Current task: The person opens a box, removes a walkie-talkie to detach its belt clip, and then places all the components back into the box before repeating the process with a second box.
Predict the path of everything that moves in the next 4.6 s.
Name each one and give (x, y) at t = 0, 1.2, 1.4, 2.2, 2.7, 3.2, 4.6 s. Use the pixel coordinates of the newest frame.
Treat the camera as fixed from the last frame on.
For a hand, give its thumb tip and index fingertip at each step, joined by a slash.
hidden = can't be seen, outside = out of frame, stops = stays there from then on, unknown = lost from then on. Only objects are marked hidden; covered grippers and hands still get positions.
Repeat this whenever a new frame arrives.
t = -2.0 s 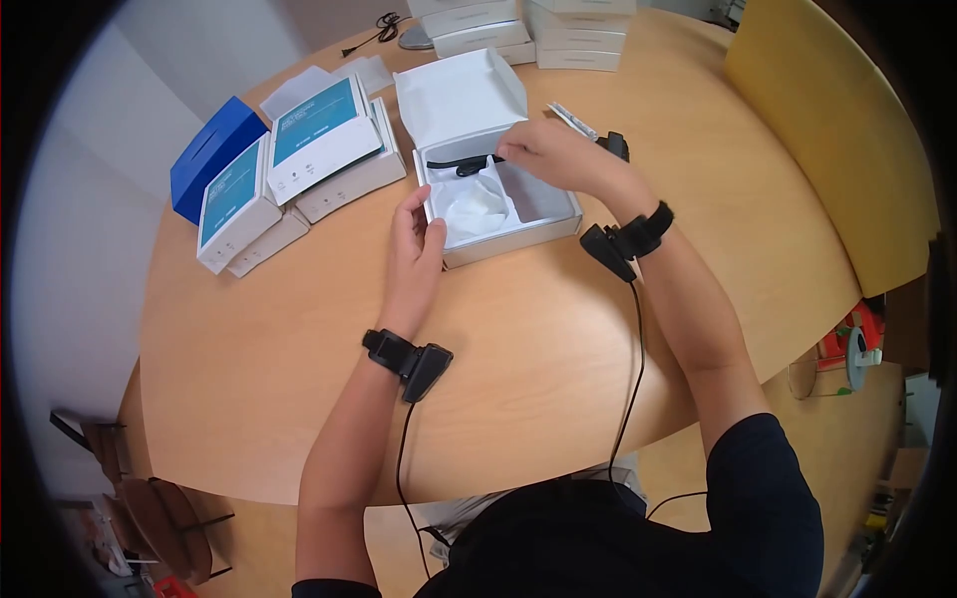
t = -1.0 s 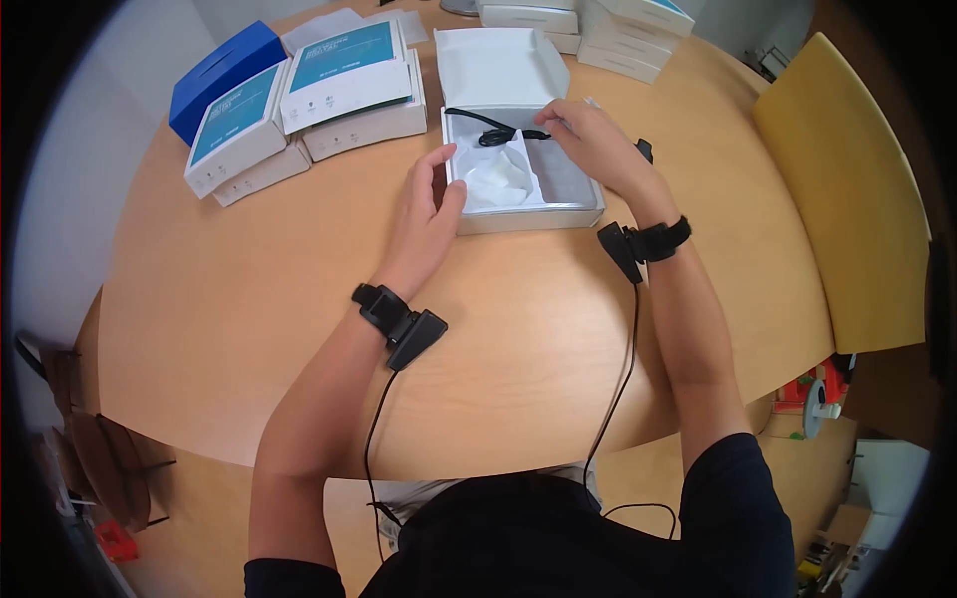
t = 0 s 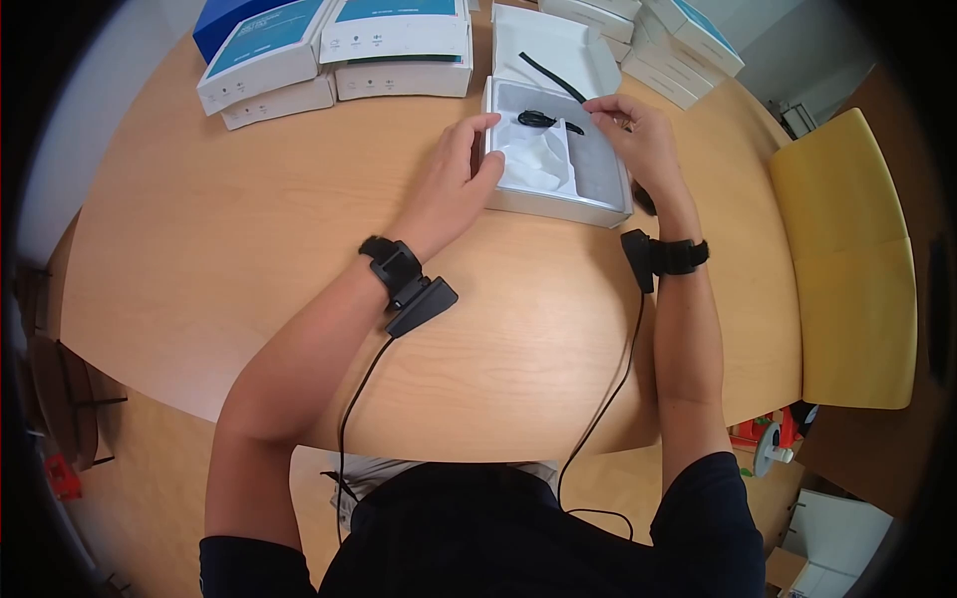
black wrist strap: (556, 79) (643, 135) (644, 133) (647, 125) stops
coiled black USB cable: (541, 121) (541, 121) (541, 121) (534, 116) (536, 118) (650, 83) hidden
right hand: (597, 115)/(589, 109) (655, 111)/(655, 112) (623, 108)/(619, 107) (563, 116)/(566, 120) (574, 122)/(571, 120) (668, 111)/(666, 107) (644, 170)/(657, 148)

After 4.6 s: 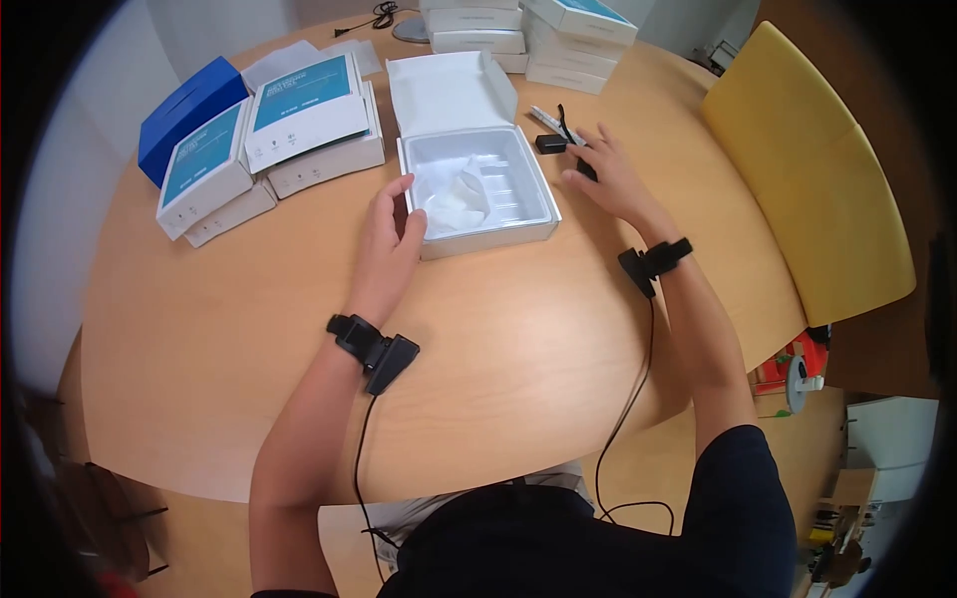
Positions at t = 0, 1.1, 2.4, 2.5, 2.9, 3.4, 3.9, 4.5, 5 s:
black wrist strap: (564, 123) (564, 123) (564, 123) (564, 123) (564, 123) (564, 123) (564, 123) (558, 124) (519, 90)
black power adapter: (550, 144) (550, 144) (550, 144) (549, 145) (540, 109) (448, 198) (437, 227) stops
right hand: (566, 171)/(573, 145) (529, 192)/(527, 185) (550, 151)/(541, 139) (548, 152)/(540, 139) (537, 124)/(535, 103) (456, 214)/(438, 182) (446, 232)/(448, 226) (547, 142)/(549, 145) (530, 106)/(522, 99)

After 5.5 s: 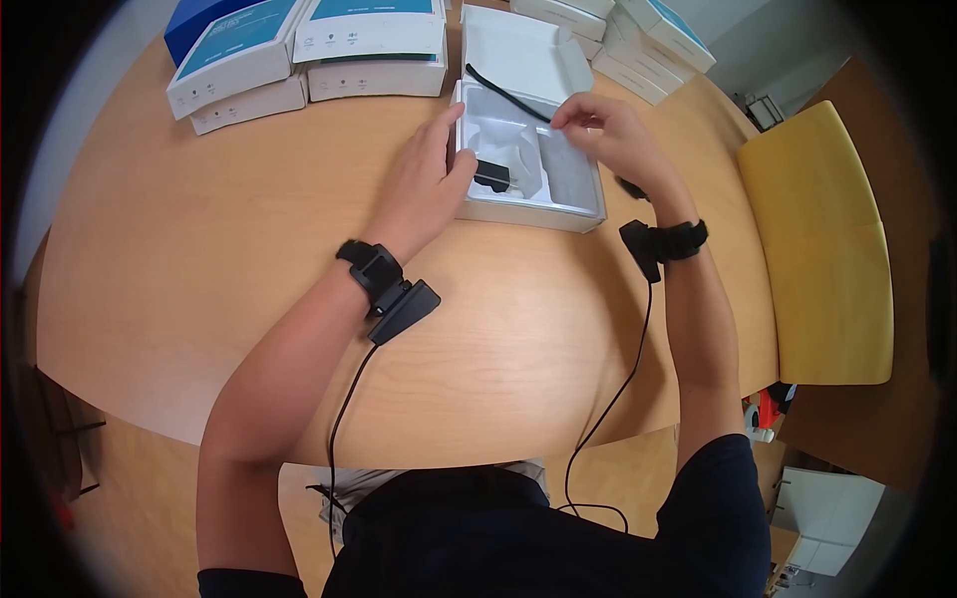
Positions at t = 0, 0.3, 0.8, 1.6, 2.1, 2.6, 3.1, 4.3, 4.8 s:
black wrist strap: (508, 97) (497, 111) (491, 127) stops
coiled black USB cable: (664, 176) (664, 176) (664, 176) (664, 176) (664, 176) (664, 176) (664, 176) (539, 99) (500, 124)
antenna in white wrapper: (619, 117) (619, 117) (619, 117) (616, 117) (565, 80) (513, 121) stops
right hand: (573, 126)/(560, 123) (552, 117)/(542, 112) (555, 99)/(551, 109) (608, 136)/(612, 138) (595, 102)/(585, 91) (536, 131)/(532, 127) (668, 155)/(666, 139) (552, 108)/(534, 85) (541, 130)/(524, 120)

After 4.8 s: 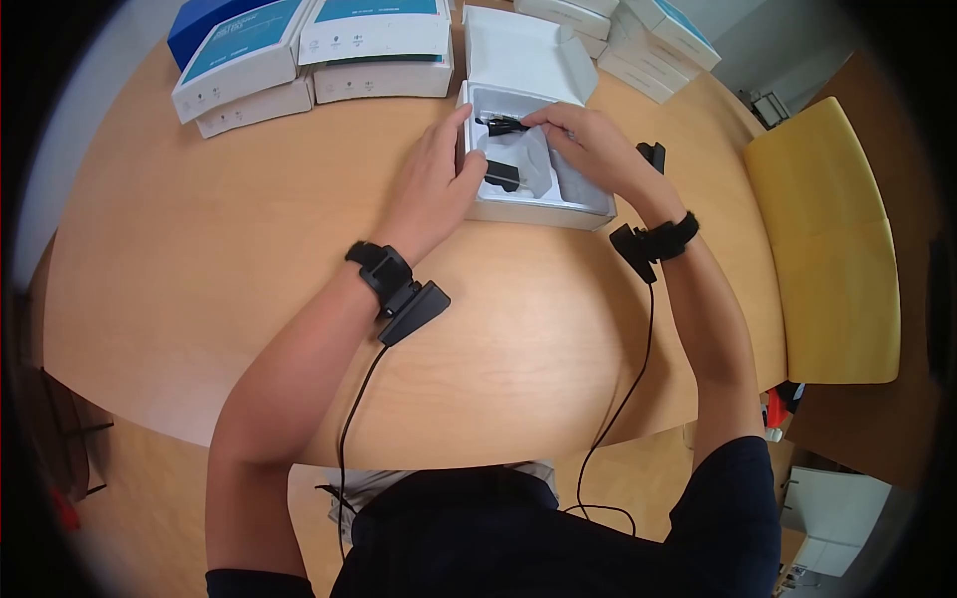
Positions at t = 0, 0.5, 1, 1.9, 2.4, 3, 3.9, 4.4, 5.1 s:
coiled black USB cable: (507, 124) (526, 126) stops
black walkie-talkie: (650, 160) (650, 160) (649, 164) (572, 165) (572, 174) stops
left hand: (477, 153)/(465, 110) (474, 152)/(465, 110) (475, 152)/(466, 111) (475, 154)/(464, 110) (475, 155)/(466, 114) (461, 101)/(451, 90) (479, 42)/(483, 71) (495, 39)/(492, 51) (468, 87)/(474, 78)
right hand: (548, 130)/(531, 120) (647, 133)/(668, 130) (637, 145)/(653, 139) (558, 160)/(577, 128) (586, 130)/(594, 120) (617, 135)/(595, 133) (622, 131)/(594, 118) stops

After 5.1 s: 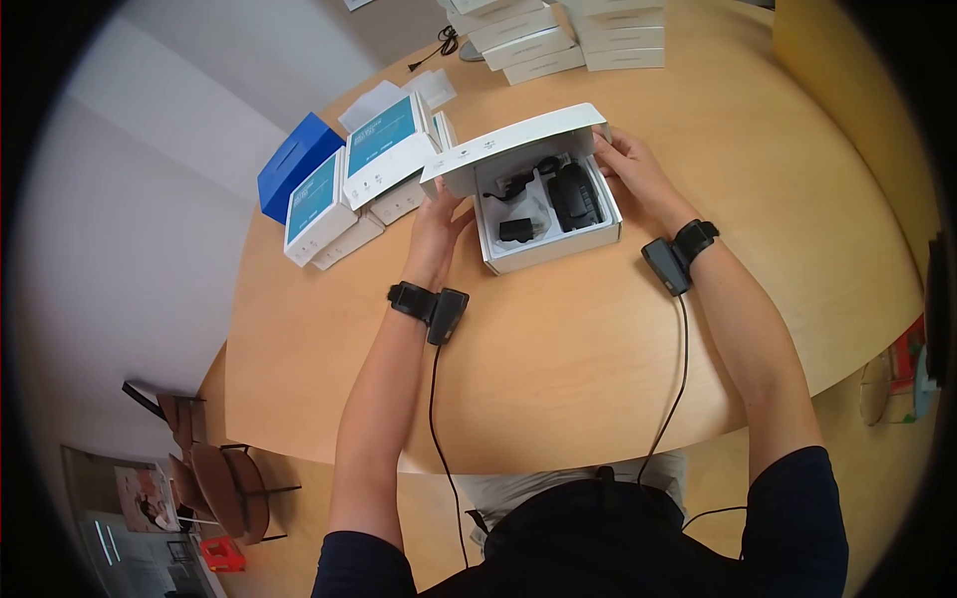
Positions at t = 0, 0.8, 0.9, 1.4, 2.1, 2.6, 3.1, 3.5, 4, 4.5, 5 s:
white and teal cardboard box: (544, 200) (546, 200) (546, 205) (546, 210) (540, 192) (505, 170) (504, 187) (501, 187) (500, 189) (504, 194) (497, 191)
left hand: (445, 183)/(458, 167) (457, 195)/(469, 175) (464, 191)/(476, 182) (479, 217)/(477, 191) (507, 243)/(468, 174) (472, 189)/(452, 156) (465, 187)/(440, 153) (467, 185)/(442, 151) (468, 186)/(440, 147) (471, 186)/(445, 156) (388, 166)/(440, 141)
right hand: (592, 132)/(575, 140) (589, 133)/(571, 136) (584, 142)/(571, 140) (574, 154)/(568, 149) (568, 135)/(563, 152) (591, 85)/(565, 96) (543, 157)/(541, 124) (558, 89)/(537, 91) (563, 97)/(542, 98) (547, 133)/(546, 113) (547, 129)/(542, 106)

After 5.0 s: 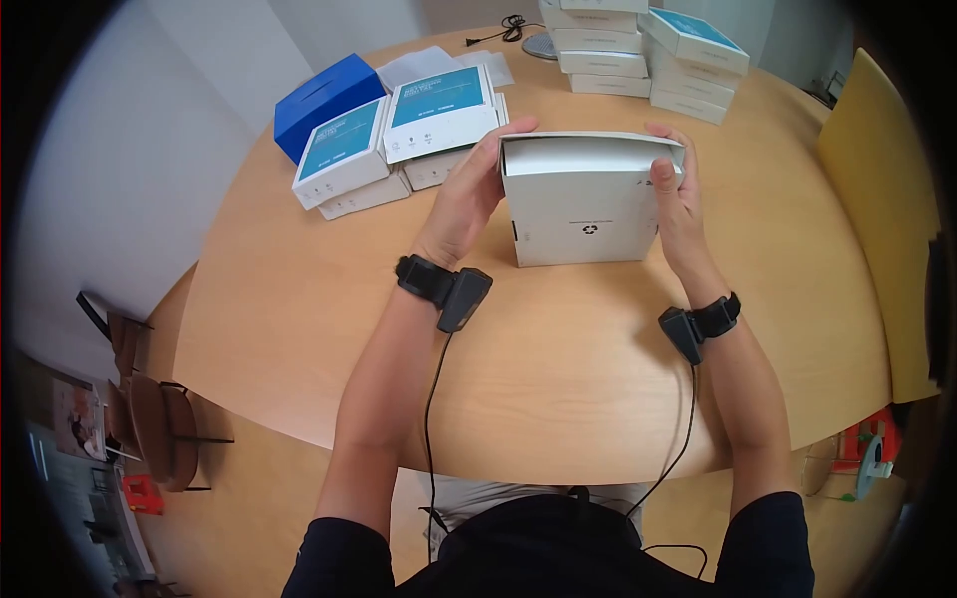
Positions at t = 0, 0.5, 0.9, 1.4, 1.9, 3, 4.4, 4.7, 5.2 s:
white and teal cardboard box: (588, 196) (587, 193) (587, 191) (592, 196) (594, 203) (609, 197) (760, 185) (766, 185) (755, 184)
left hand: (484, 127)/(534, 123) (480, 107)/(517, 140) (485, 100)/(513, 155) (495, 113)/(538, 117) (529, 152)/(538, 122) (469, 185)/(523, 214) (482, 231)/(471, 210) (484, 235)/(474, 214) (482, 237)/(473, 220)
right hand: (662, 157)/(648, 130) (663, 154)/(653, 121) (662, 154)/(654, 119) (666, 160)/(650, 127) (681, 157)/(658, 148) (699, 155)/(666, 145) (794, 201)/(783, 213) (799, 205)/(791, 228) (771, 150)/(773, 159)

